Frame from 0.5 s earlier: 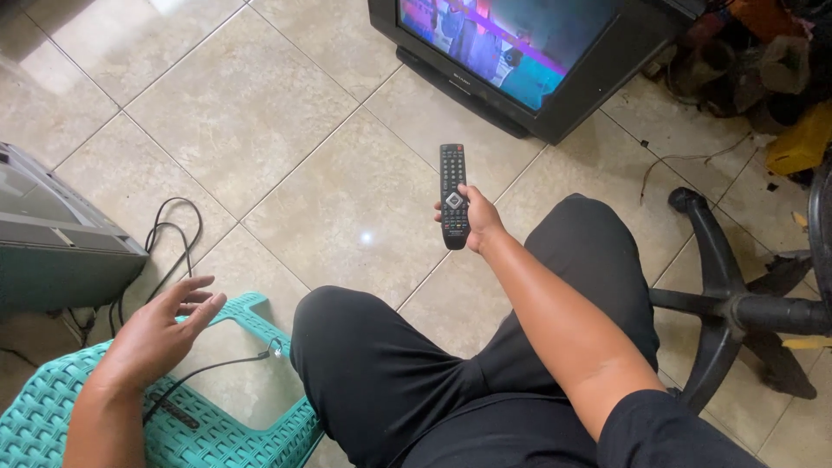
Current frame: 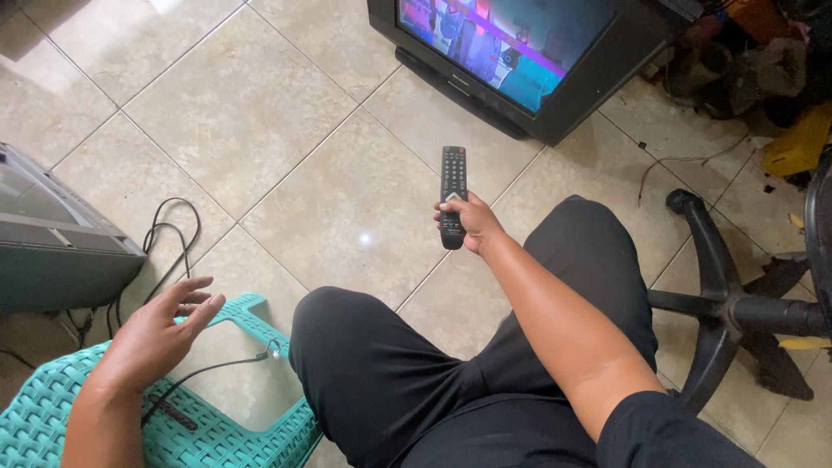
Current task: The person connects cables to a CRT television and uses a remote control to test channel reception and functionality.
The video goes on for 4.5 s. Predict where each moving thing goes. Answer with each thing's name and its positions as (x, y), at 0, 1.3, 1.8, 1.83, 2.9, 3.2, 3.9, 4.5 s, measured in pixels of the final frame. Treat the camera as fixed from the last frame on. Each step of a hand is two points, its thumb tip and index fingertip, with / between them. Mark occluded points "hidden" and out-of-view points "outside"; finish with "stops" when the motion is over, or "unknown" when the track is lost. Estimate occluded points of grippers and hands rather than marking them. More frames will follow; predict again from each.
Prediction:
right hand: (449, 207)/(445, 195) (461, 200)/(448, 198) (460, 199)/(447, 197) (461, 198)/(448, 197) (464, 194)/(451, 195) (464, 193)/(451, 194) (455, 200)/(451, 196) (452, 210)/(445, 204)

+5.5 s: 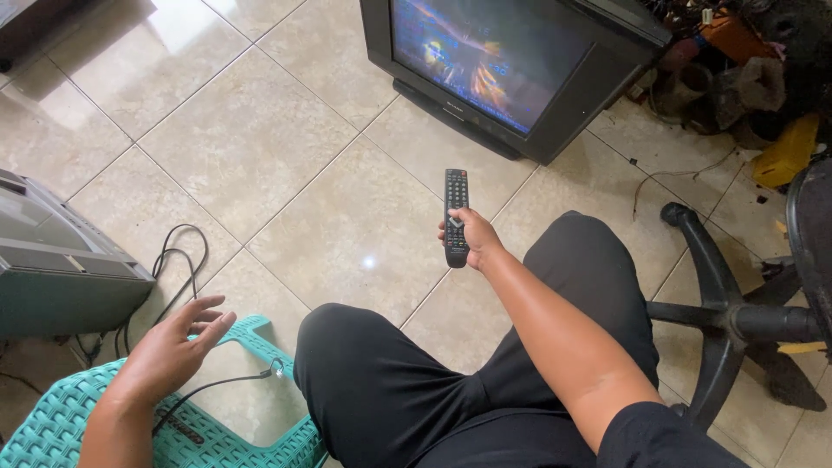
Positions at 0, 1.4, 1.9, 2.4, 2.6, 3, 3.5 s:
left hand: (233, 318)/(219, 306) (230, 320)/(214, 312) (215, 316)/(200, 317) stops

